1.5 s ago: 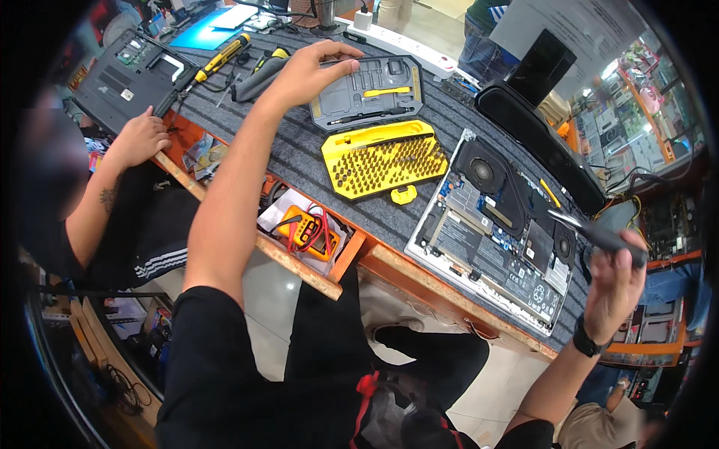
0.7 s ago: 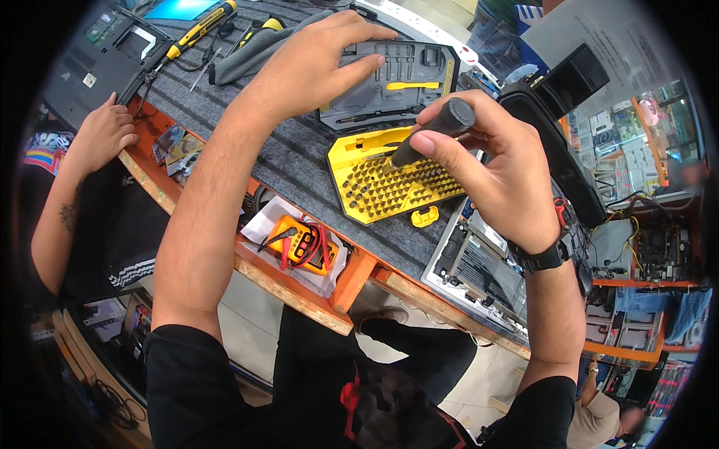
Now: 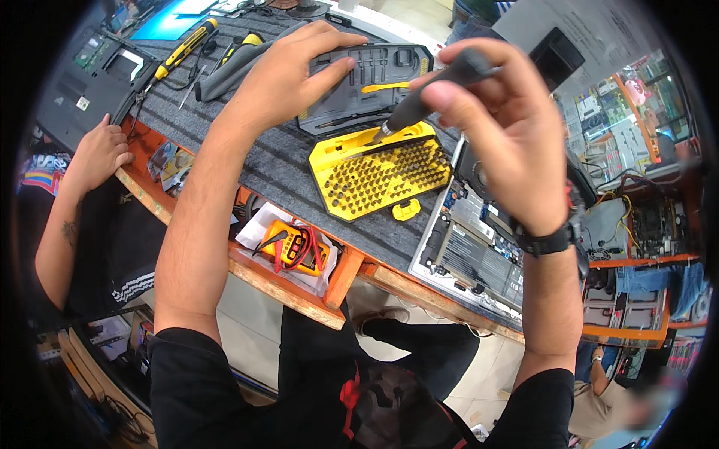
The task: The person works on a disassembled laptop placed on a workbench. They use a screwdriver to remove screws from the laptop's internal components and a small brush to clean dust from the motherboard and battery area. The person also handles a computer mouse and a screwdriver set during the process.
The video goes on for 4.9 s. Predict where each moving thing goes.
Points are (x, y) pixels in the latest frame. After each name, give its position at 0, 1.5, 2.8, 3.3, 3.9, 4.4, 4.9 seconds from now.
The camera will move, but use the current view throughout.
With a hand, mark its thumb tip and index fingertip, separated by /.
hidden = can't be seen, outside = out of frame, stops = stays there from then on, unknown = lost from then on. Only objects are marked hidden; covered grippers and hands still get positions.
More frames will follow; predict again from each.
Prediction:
black-handled precision screwdriver: (429, 95) (390, 128) (383, 134) (406, 122) (378, 133) (440, 83) (422, 388)
black and yellow screwdriver bit case: (373, 129) (358, 127) (360, 126) (363, 125) (362, 127) (366, 125) (343, 121)
left hand: (345, 65)/(361, 39) (333, 68)/(337, 50) (333, 68)/(338, 50) (332, 68)/(335, 50) (332, 67)/(336, 49) (334, 69)/(335, 51) (310, 64)/(315, 49)
right hand: (442, 96)/(443, 59) (377, 151)/(386, 65) (375, 155)/(370, 84) (391, 147)/(402, 61) (371, 157)/(361, 87) (425, 101)/outside (405, 401)/(391, 393)

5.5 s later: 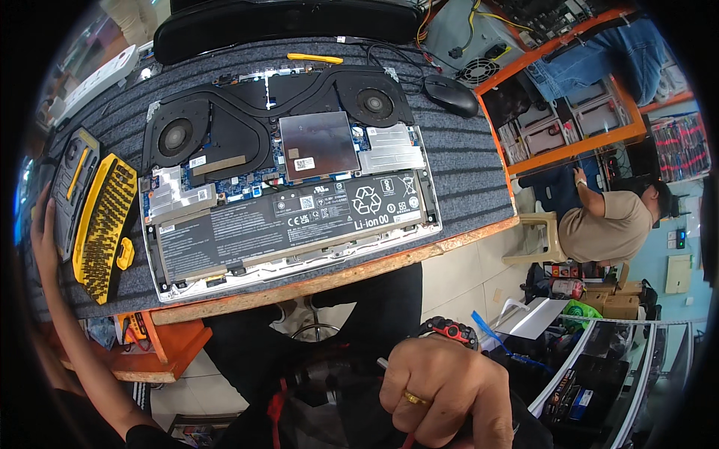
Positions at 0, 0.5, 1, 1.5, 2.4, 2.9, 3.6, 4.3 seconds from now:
black-handled precision screwdriver: (388, 366) (129, 307) (97, 232) (128, 223) (305, 188) (353, 193) (291, 204) (509, 129)
black and yellow screwdriver bit case: (92, 213) (114, 191) (119, 181) (106, 192) (107, 227) stops
left hand: (49, 205)/(47, 186) (58, 194)/(55, 174) (62, 184)/(59, 164) (56, 193)/(53, 174) (220, 280)/(200, 203) (259, 244)/(266, 203) (112, 217)/(124, 195) (94, 98)/(98, 90)
right hand: outside (126, 317)/(113, 303) (102, 244)/(103, 228) (97, 243)/(98, 231) (286, 206)/(273, 175) (316, 235)/(295, 194) (377, 257)/(343, 155) (552, 177)/(520, 124)

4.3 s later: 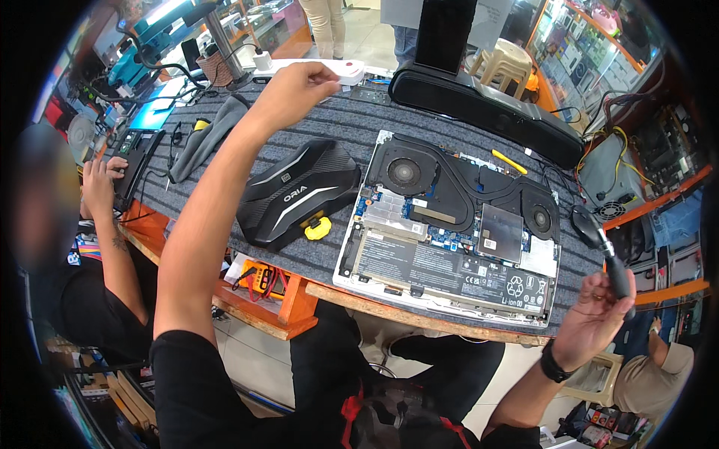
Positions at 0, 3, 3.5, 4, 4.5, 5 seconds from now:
black-handled precision screwdriver: (615, 269) (572, 318) (571, 317) (566, 312) stops
right hand: (627, 310)/(622, 267) (559, 325)/(599, 301) (570, 319)/(580, 310) (573, 318)/(574, 299) stops

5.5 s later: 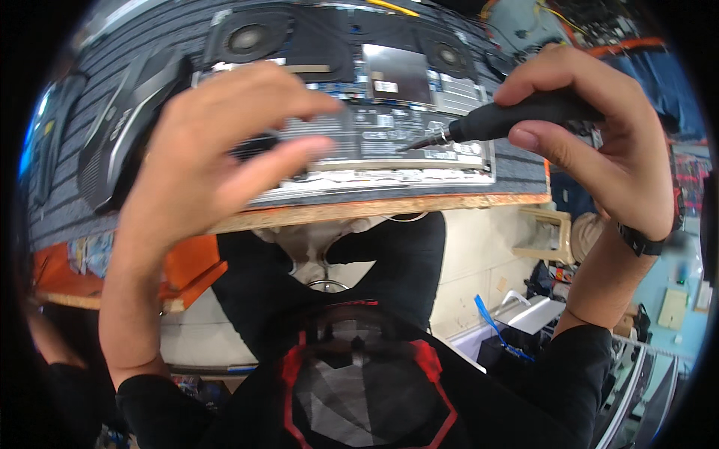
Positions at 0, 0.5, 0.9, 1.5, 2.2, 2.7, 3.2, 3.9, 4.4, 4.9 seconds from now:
black-handled precision screwdriver: (506, 119) (411, 72) (364, 133) (321, 154) (306, 162) (324, 144) (315, 154) (320, 23) (199, 150) (187, 152)
left hand: (304, 145)/(318, 109) (276, 110)/(281, 88) (226, 73)/(229, 56) (219, 40)/(223, 25) (201, 34)/(209, 17) (202, 30)/(208, 20) (217, 55)/(227, 33) (260, 110)/(272, 93) (187, 57)/(208, 38) (192, 62)/(204, 46)
right hand: (525, 137)/(516, 99) (462, 90)/(444, 44) (385, 143)/(372, 110) (344, 150)/(333, 124) (344, 148)/(302, 132) (366, 154)/(323, 121) (336, 151)/(309, 136) (360, 18)/outside (204, 167)/(192, 131) (180, 168)/(184, 133)

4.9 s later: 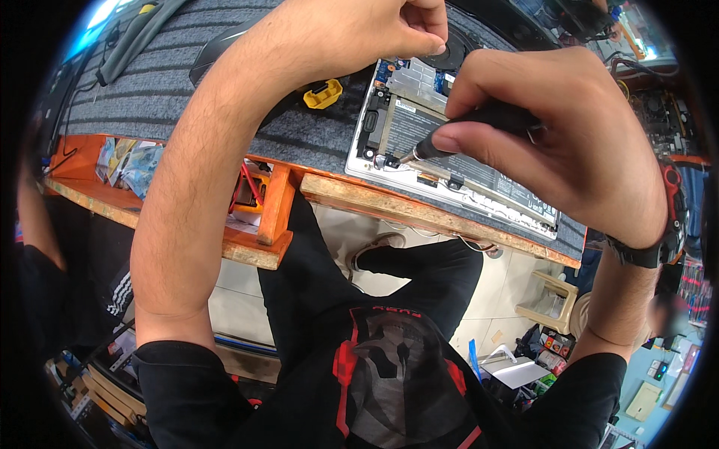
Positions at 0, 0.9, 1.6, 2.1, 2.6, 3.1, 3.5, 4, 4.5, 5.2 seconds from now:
black-handled precision screwdriver: (466, 130) (450, 132) (475, 133) (551, 88) (551, 70) (609, 149) (589, 202) (588, 203) (590, 205) (581, 196)
left hand: (440, 47)/(440, 37) (430, 54)/(423, 46) (397, 92)/(402, 75) (426, 103)/(419, 92) (430, 90)/(426, 79) (374, 4)/(373, 2) outside outside outside outside
right hand: (445, 136)/(471, 114) (459, 145)/(431, 115) (453, 159)/(435, 128) (556, 120)/(543, 81) (559, 106)/(550, 67) (613, 167)/(623, 148) (592, 210)/(593, 202) (592, 211)/(593, 203) (593, 213)/(594, 205) (582, 201)/(583, 199)

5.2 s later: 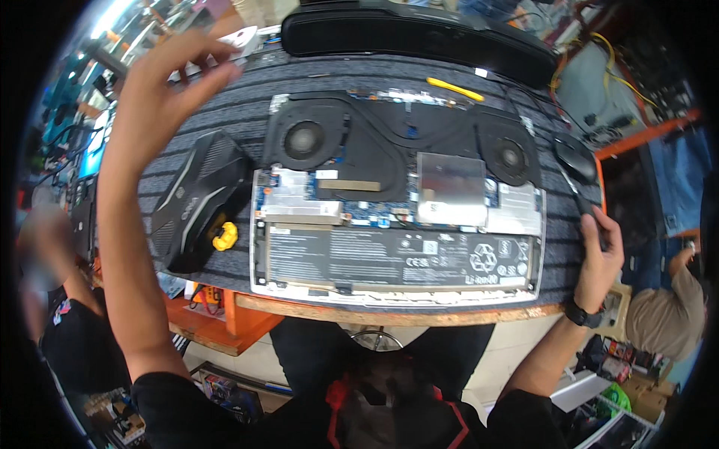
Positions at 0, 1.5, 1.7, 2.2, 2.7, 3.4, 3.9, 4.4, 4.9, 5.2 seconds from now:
black-handled precision screwdriver: (586, 210) hidden hidden hidden hidden (612, 230) (604, 225) (612, 198) (300, 216) (276, 204)
flat black laptop battery: (395, 257) (381, 258) (389, 253) (387, 248) (403, 259) stops
left hand: (232, 77)/(231, 57) (269, 284)/(271, 222) (256, 267)/(254, 209) (234, 233)/(227, 191) (229, 216)/(220, 182) (143, 160)/(146, 146) (136, 163)/(140, 154) (146, 159)/(151, 147) (183, 196)/(180, 174) (179, 198)/(173, 176)
right hand: (587, 219)/(591, 212) (493, 290)/(492, 229) (492, 288)/(490, 228) (487, 288)/(491, 226) (518, 273)/(532, 223) (621, 231)/(625, 218) (577, 229)/(636, 190) (587, 214)/(663, 159) (278, 241)/(392, 79) (272, 224)/(302, 103)

